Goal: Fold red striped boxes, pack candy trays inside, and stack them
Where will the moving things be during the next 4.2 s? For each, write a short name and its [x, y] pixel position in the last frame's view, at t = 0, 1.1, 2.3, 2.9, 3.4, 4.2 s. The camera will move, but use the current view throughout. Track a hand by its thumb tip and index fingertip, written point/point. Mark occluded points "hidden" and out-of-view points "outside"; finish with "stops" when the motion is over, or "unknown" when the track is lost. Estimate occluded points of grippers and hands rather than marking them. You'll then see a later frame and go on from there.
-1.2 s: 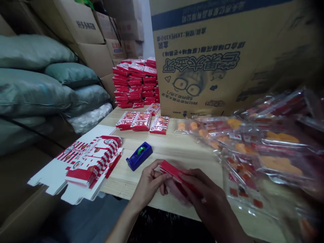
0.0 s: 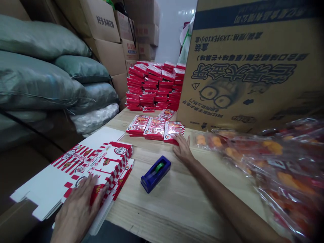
red striped candy box: [104, 169] outside outside outside outside outside
left hand: [99, 190]/[95, 177] outside outside outside/[187, 233] [184, 236]/[177, 217] [184, 227]/[185, 229]
right hand: [176, 147]/[172, 139] outside outside outside outside/[229, 240] outside

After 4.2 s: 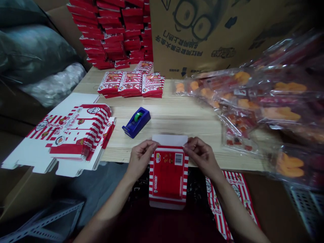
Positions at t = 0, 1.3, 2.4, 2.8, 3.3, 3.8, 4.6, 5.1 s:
red striped candy box: [169, 173] [167, 189] [166, 191] [165, 190] [167, 189] [174, 185] [172, 156] [173, 179]
left hand: [156, 149]/[158, 150] [161, 159]/[166, 157] [156, 169]/[165, 153] [155, 169]/[163, 159] [130, 126]/[129, 129] [123, 130]/[124, 134] [172, 144]/[144, 123] [172, 150]/[177, 137]
right hand: [184, 150]/[189, 153] [174, 161]/[168, 155] [177, 167]/[169, 158] [171, 163]/[166, 161] [177, 166]/[172, 163] [187, 162]/[182, 156] [187, 158]/[179, 150] [193, 154]/[187, 150]

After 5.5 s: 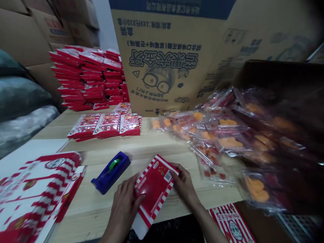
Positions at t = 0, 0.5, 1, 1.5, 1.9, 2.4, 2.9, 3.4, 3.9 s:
red striped candy box: [153, 189] [152, 183] [134, 193] [148, 188] [152, 190] [157, 197] [158, 204] stops
clear wrapped candy tray: [187, 119] [188, 120] [169, 202] outside outside outside outside [109, 238] [111, 228]
left hand: [141, 193]/[139, 174] [134, 192]/[133, 175] [155, 200]/[160, 182] outside outside outside outside outside/[113, 232] [103, 224]/[103, 224]
right hand: [173, 167]/[169, 163] [195, 123]/[190, 121] [186, 199]/[171, 193] [165, 201]/[138, 176] [159, 209]/[140, 177] [159, 220]/[144, 181] [164, 230]/[142, 190] [163, 230]/[143, 192] [158, 226]/[143, 191]

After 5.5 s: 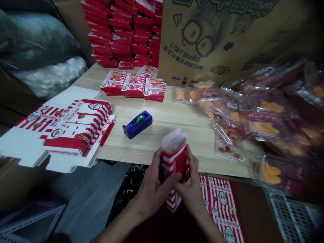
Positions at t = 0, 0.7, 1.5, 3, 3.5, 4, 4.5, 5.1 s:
red striped candy box: [175, 169] [165, 181] [166, 184] [167, 185] [167, 185] [167, 184] [167, 184] [167, 189]
left hand: [176, 173]/[166, 145] [156, 166]/[151, 156] [158, 158]/[152, 156] [165, 160]/[172, 155] [165, 163]/[173, 155] [165, 158]/[171, 155] [163, 163]/[172, 157] [149, 151]/[153, 145]
right hand: [171, 173]/[191, 147] [178, 168]/[178, 157] [180, 161]/[182, 157] [175, 163]/[170, 158] [174, 164]/[169, 158] [174, 159]/[169, 157] [178, 164]/[171, 158] [175, 168]/[174, 170]

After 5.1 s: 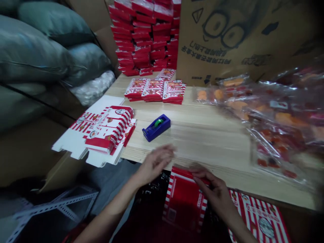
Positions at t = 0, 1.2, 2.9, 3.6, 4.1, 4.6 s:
red striped candy box: [185, 199] [184, 198] [212, 170] [174, 85] stops
red striped candy box: [110, 126] [110, 126] [110, 126] [110, 125] [97, 113] [168, 141]
left hand: [166, 157]/[170, 150] [147, 142]/[148, 143] unknown
right hand: [195, 177]/[194, 179] [193, 180]/[192, 181] [285, 175]/[238, 158] [176, 78]/[177, 76] unknown

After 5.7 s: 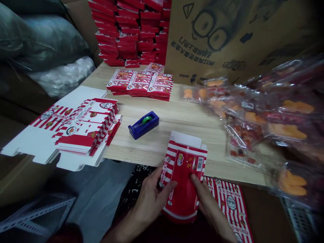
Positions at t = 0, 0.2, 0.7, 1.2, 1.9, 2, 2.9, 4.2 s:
red striped candy box: [182, 177] [185, 182] [177, 177] [173, 184] [174, 183] [172, 185] [172, 186] [175, 195]
left hand: [174, 182]/[175, 166] [182, 193]/[182, 178] [167, 180]/[168, 185] [158, 155]/[159, 148] [160, 155]/[161, 152] [159, 159]/[161, 157] [162, 153]/[158, 141] [168, 163]/[173, 156]
right hand: [190, 173]/[185, 169] [188, 178]/[184, 170] [195, 185]/[187, 165] [187, 181]/[182, 168] [190, 162]/[186, 155] [187, 165]/[185, 157] [188, 156]/[187, 147] [187, 165]/[179, 159]

